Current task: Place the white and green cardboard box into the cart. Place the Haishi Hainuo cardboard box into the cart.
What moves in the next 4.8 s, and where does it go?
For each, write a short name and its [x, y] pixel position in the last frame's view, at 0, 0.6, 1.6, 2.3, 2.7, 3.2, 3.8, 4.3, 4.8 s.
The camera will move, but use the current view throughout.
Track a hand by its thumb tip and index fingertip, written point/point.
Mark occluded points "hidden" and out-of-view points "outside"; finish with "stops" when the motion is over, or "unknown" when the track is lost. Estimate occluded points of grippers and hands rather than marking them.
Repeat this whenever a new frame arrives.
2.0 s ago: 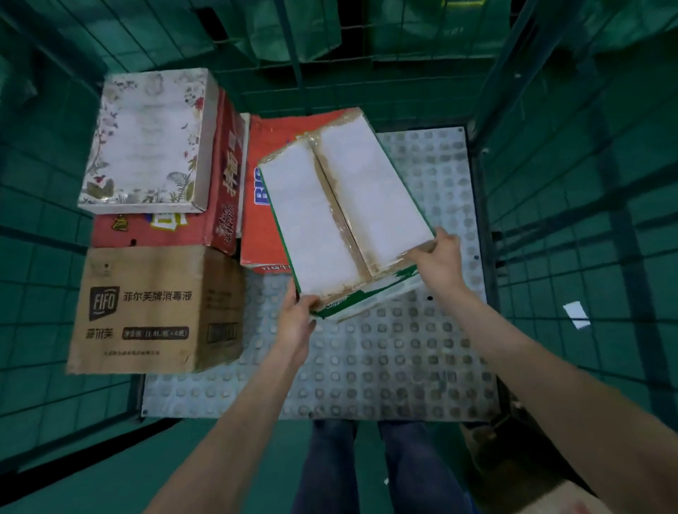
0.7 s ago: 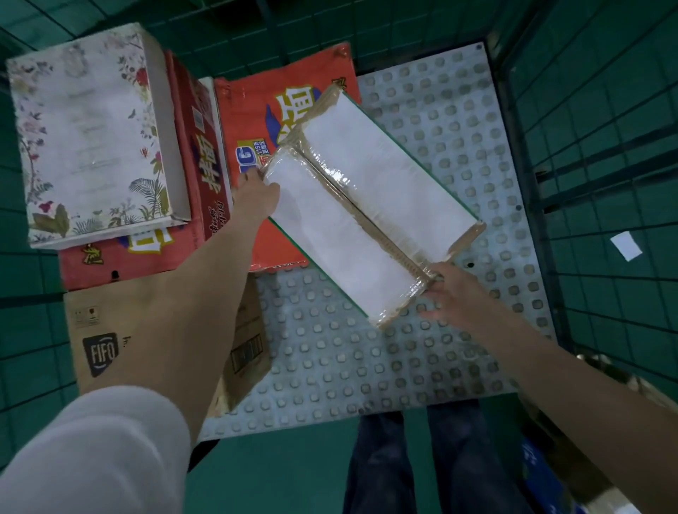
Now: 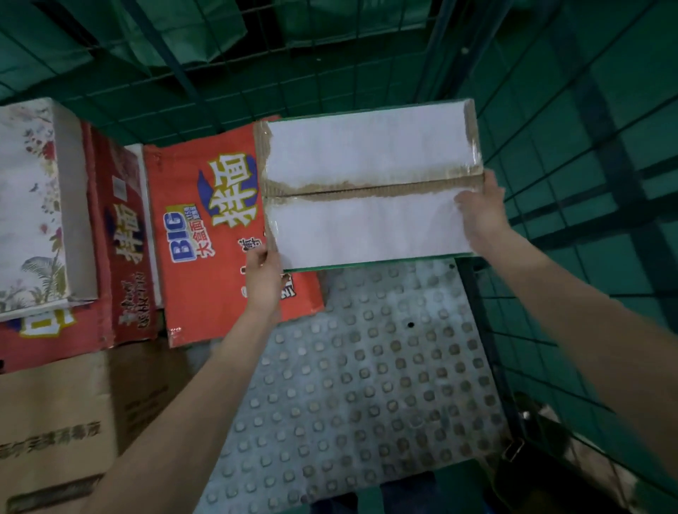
white and green C'estbon cardboard box: [371, 185] [377, 193] [367, 168] [358, 139] stops
left hand: [275, 248]/[274, 252] [321, 257]/[319, 253] [320, 221]/[319, 213] [317, 190]/[311, 182] [356, 248]/[368, 244] [360, 395]/[381, 403] outside outside outside
right hand: [459, 196]/[476, 171] [464, 181]/[478, 156] [446, 198]/[459, 187] [448, 168]/[449, 156] [443, 219]/[439, 213] [449, 409]/[447, 407] outside outside outside

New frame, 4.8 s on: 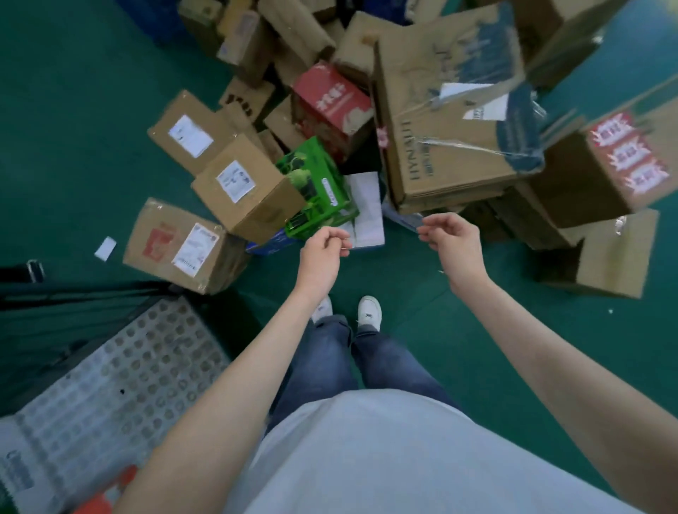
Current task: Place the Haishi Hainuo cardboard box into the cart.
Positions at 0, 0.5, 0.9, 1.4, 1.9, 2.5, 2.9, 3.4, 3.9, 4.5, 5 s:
brown HYNAUT (Haishi Hainuo) cardboard box: [456, 106] [456, 106] [443, 119] [439, 135] [444, 133] [415, 125] [367, 150] [265, 260] [178, 395] [94, 426] [58, 460]
left hand: [331, 242]/[348, 241] [379, 166]/[388, 165] [394, 143]/[382, 148] [391, 138]/[389, 154] [393, 133]/[408, 149] [384, 128]/[377, 150] [343, 206]/[341, 209] [263, 378]/[261, 364] outside/[201, 512] outside outside
right hand: [434, 235]/[424, 224] [498, 191]/[493, 177] [521, 143]/[530, 124] [503, 132]/[524, 113] [503, 122]/[515, 114] [493, 112]/[495, 100] [451, 129]/[450, 108] [328, 265]/[316, 238] [199, 407]/[179, 381] [59, 430]/[53, 400] outside

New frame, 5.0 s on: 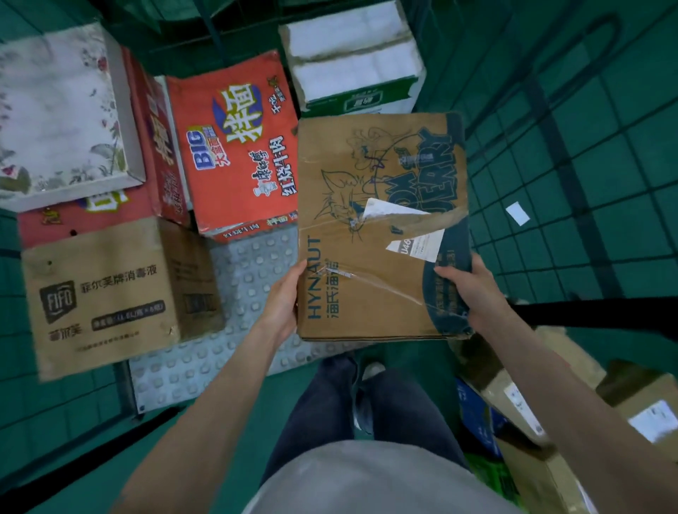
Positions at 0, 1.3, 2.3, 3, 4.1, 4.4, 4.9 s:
brown HYNAUT (Haishi Hainuo) cardboard box: [383, 228] [372, 229] [367, 233] [393, 223] [402, 223] [390, 207] [387, 207]
left hand: [307, 264]/[322, 272] [320, 234]/[318, 238] [328, 277]/[330, 274] [338, 228]/[339, 224] [361, 267]/[351, 258] [336, 240]/[332, 236] [329, 252]/[328, 252]
right hand: [435, 266]/[450, 249] [406, 266]/[404, 259] [423, 209]/[424, 185] [450, 237]/[476, 225] [453, 252]/[483, 249] [440, 243]/[466, 241] [446, 250]/[457, 242]

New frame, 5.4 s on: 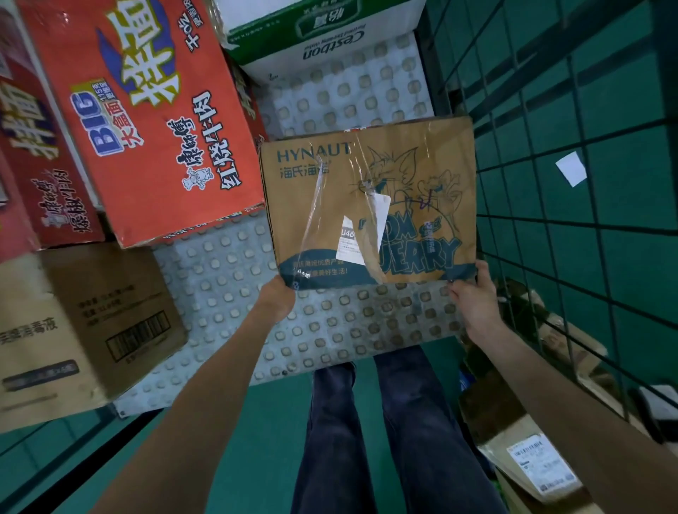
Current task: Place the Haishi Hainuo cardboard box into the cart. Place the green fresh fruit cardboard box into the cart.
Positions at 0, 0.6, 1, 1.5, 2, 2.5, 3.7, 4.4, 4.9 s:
brown HYNAUT (Haishi Hainuo) cardboard box: [371, 203] [372, 207] [367, 165] [348, 94] [373, 90] stops
left hand: [282, 290]/[284, 287] [291, 284]/[296, 296] [292, 261]/[302, 268] [276, 200]/[280, 181] [290, 267]/[306, 262] [342, 444]/[363, 457] outside outside outside
right hand: [453, 286]/[466, 265] [462, 284]/[474, 262] [467, 230]/[484, 205] [446, 162]/[469, 133] [431, 244]/[427, 239] [472, 504]/[472, 505] outside outside outside

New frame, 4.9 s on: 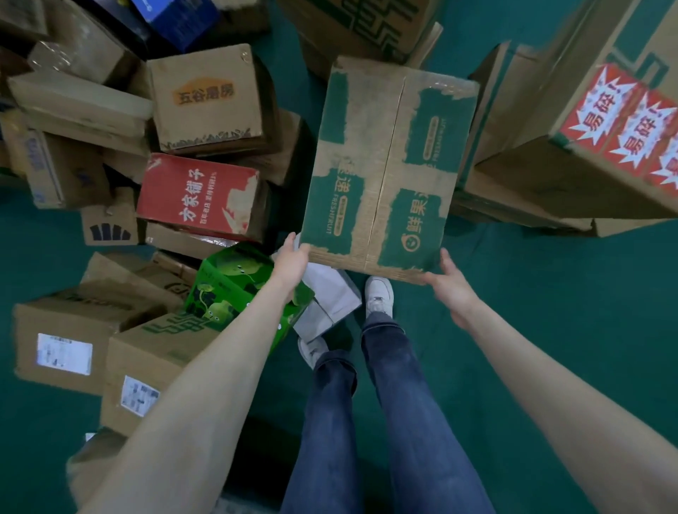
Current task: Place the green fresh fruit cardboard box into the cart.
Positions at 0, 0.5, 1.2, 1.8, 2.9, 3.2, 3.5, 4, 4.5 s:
green and brown fresh fruit cardboard box: [389, 170] [378, 177] [296, 373] [390, 509] outside outside outside outside outside
left hand: [309, 243]/[292, 231] [300, 251]/[293, 233] [181, 467]/[179, 427] outside outside outside outside outside outside
right hand: [413, 275]/[442, 249] [423, 264]/[452, 239] [373, 411]/[377, 391] outside outside outside outside outside outside

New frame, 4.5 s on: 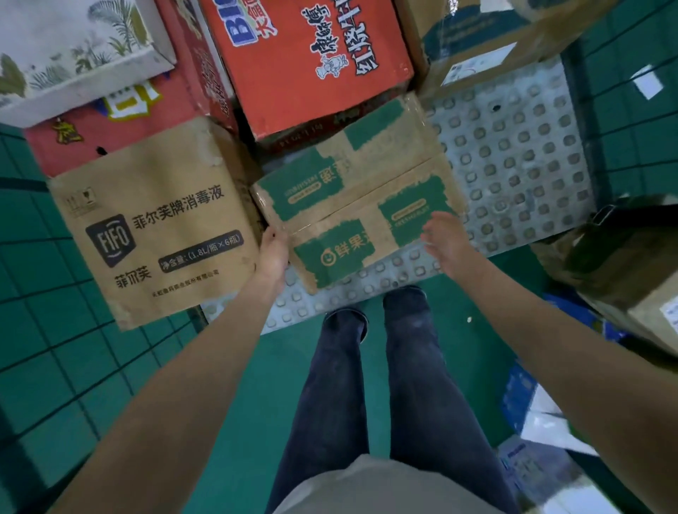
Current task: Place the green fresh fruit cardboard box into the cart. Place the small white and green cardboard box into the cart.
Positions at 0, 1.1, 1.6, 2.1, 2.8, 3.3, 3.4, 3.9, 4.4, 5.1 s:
green and brown fresh fruit cardboard box: [358, 193] [341, 164] [337, 160] [341, 167] [341, 167] [341, 167] [341, 167] hidden hidden hidden
left hand: [285, 232]/[287, 227] [282, 212]/[272, 206] [277, 217]/[266, 199] [314, 259]/[314, 241] [475, 350]/[488, 370] outside outside outside outside outside
right hand: [427, 227]/[428, 216] [430, 202]/[425, 177] [425, 196]/[417, 177] [448, 223]/[442, 210] [560, 453]/[576, 451] outside outside outside outside outside

